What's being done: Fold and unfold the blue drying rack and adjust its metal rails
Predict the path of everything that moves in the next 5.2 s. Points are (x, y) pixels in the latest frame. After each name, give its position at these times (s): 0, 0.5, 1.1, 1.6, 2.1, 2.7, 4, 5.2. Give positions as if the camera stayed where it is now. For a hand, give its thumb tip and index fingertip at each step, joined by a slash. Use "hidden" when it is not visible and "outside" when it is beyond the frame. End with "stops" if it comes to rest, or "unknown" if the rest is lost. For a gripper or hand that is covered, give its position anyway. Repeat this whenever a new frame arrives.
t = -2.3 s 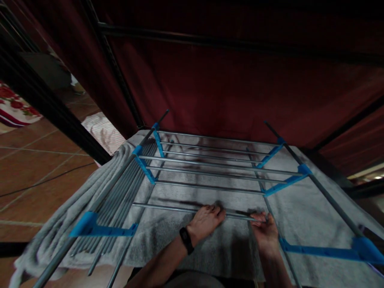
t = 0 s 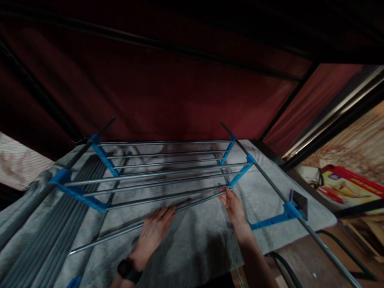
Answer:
gray metal rod: (167, 213) (170, 210) (171, 209) (171, 207) (171, 205) (169, 203) (170, 199) (171, 203)
left hand: (171, 216)/(176, 209) (175, 212)/(180, 206) (177, 210)/(181, 205) (179, 206)/(183, 201) (180, 205)/(183, 199) (180, 201)/(182, 196) (180, 200)/(184, 194) (130, 221)/(136, 204)
right hand: (226, 189)/(226, 190) (227, 188)/(229, 190) (228, 187)/(230, 188) (228, 183)/(230, 185) (229, 184)/(230, 185) (238, 188)/(241, 181) (229, 194)/(235, 184) (197, 198)/(191, 195)

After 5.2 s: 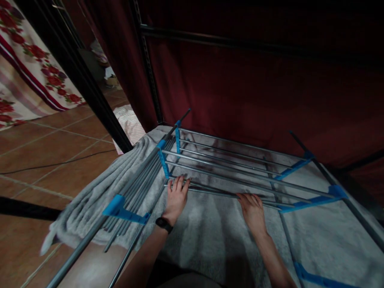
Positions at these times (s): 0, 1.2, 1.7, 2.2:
left hand: (183, 192)/(189, 181) (173, 188)/(173, 183) (166, 184)/(161, 178) (158, 160)/(168, 169)
right hand: (241, 201)/(236, 195) (212, 195)/(205, 188) (200, 187)/(190, 181) (201, 185)/(191, 179)

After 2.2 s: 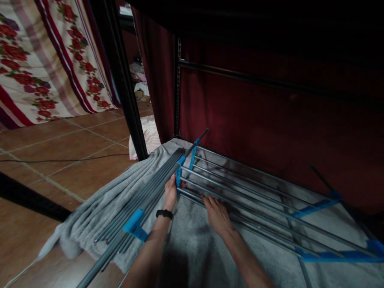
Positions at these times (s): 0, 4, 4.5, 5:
right hand: (213, 208)/(202, 199) (181, 192)/(179, 186) (181, 191)/(178, 188) (183, 194)/(181, 184)

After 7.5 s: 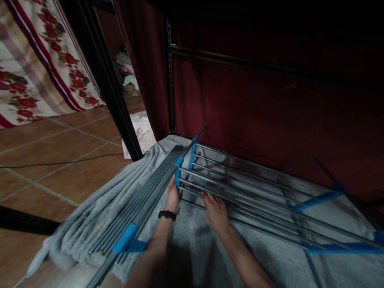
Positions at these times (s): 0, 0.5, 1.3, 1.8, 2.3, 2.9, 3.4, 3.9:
left hand: (176, 174)/(180, 184) (176, 175)/(181, 184) (179, 181)/(181, 186) (178, 180)/(181, 187) (178, 178)/(181, 186) (175, 178)/(181, 184) (181, 197)/(181, 188) (182, 195)/(182, 192)
right hand: (205, 201)/(200, 195) (204, 200)/(199, 195) (206, 209)/(201, 206) (206, 207)/(202, 202) (207, 207)/(202, 202) (205, 207)/(201, 203) stops

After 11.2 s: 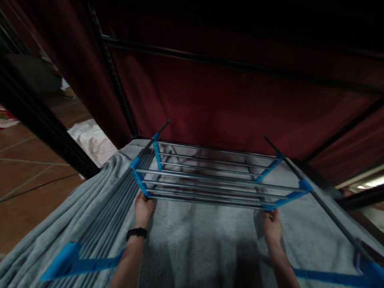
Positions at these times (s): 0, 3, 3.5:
left hand: (154, 198)/(154, 193) (151, 200)/(147, 189) (150, 203)/(146, 189)

